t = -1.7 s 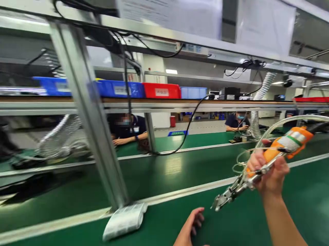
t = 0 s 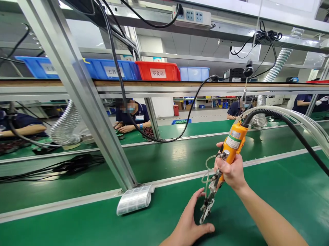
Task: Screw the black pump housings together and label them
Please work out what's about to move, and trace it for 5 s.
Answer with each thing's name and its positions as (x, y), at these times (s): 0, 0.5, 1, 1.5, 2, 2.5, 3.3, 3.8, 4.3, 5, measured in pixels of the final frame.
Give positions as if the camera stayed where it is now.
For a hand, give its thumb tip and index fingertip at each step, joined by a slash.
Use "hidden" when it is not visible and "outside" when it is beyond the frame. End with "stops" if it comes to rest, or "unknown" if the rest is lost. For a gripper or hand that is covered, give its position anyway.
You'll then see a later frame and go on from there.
left hand: (212, 230)/(202, 190) (207, 219)/(209, 193) (199, 200)/(202, 198) (180, 192)/(182, 198) (173, 179)/(175, 179) (173, 180)/(175, 180) (172, 183)/(175, 177) (170, 180)/(173, 178) (168, 180)/(171, 178) (167, 180)/(170, 178)

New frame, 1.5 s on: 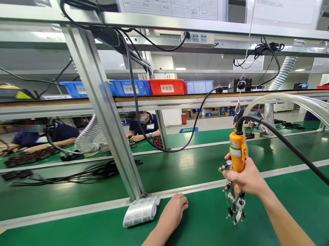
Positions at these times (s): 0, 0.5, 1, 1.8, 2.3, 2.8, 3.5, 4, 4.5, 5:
left hand: (186, 204)/(188, 210) (179, 189)/(182, 190) (179, 190)/(182, 190) (178, 193)/(181, 187) (177, 190)/(179, 188) (175, 190)/(178, 188) (174, 190)/(177, 188) (175, 190)/(177, 188) stops

